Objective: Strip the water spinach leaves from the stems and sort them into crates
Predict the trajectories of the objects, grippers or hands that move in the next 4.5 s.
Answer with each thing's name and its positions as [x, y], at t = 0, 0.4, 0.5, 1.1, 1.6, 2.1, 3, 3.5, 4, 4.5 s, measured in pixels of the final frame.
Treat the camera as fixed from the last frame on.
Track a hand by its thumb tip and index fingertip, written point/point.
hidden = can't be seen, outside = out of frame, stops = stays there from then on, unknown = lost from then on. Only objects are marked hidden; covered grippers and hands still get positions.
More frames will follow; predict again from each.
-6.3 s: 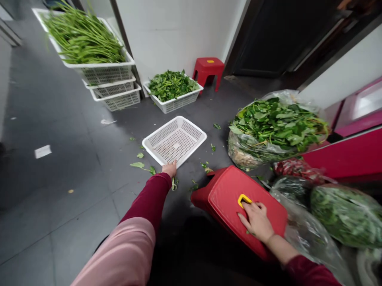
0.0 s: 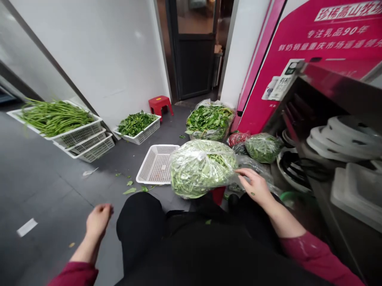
knotted clear bag of green vegetables: [202, 168] [200, 169] [200, 166] [207, 163] [207, 162] [210, 160] [207, 161] [204, 161] stops
black-handled scissors: [312, 168] [312, 168] [312, 168] hidden hidden hidden [311, 156] [247, 150] [177, 167] [223, 169]
right hand: [240, 175]/[236, 172] [231, 176]/[225, 173] [225, 166]/[218, 164] [208, 154]/[207, 154] [208, 150]/[207, 150] unknown

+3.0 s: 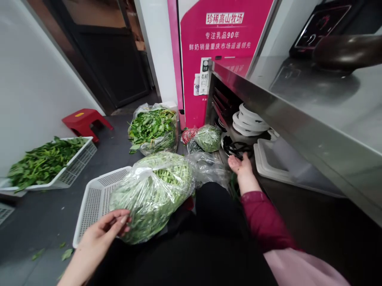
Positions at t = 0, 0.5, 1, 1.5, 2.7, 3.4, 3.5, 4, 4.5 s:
knotted clear bag of green vegetables: [150, 201] [147, 204] [147, 204] [150, 201] [156, 200] stops
black-handled scissors: [239, 149] [182, 182] [89, 261] [163, 219] [156, 191] [159, 201] [161, 202] [161, 200] [154, 185]
right hand: [243, 151]/[237, 154] [190, 195]/[185, 188] [150, 201]/[145, 189] [157, 164]/[159, 164] [159, 167]/[160, 169] [164, 159]/[165, 160] [164, 158]/[165, 159] [164, 159]/[168, 161] [162, 165]/[162, 164]

